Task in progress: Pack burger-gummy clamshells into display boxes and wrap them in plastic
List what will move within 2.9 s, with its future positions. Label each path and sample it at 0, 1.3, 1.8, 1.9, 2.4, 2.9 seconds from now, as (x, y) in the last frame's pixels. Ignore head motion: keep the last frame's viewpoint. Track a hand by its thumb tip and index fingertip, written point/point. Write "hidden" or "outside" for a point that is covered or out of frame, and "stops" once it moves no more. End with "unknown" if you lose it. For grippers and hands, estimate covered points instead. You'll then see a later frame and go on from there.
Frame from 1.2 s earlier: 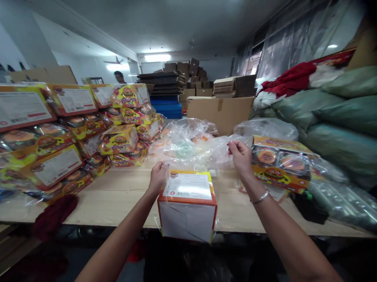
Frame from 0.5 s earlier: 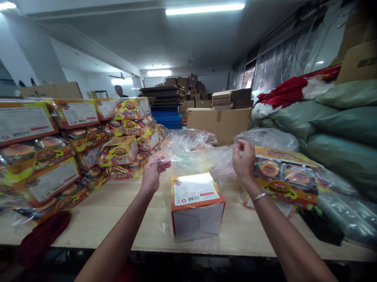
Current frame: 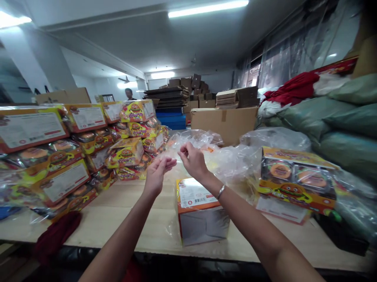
orange and yellow display box in clear plastic wrap: (202, 210) (202, 210) (202, 210) (202, 210) (201, 204) (195, 204)
strip of clear tape: (176, 155) (171, 154) (170, 156) (169, 157) (181, 159) (163, 170)
left hand: (168, 158)/(171, 160) (167, 149)/(167, 152) (164, 151)/(165, 152) (164, 151)/(165, 153) (178, 147)/(177, 151) (158, 164)/(156, 168)

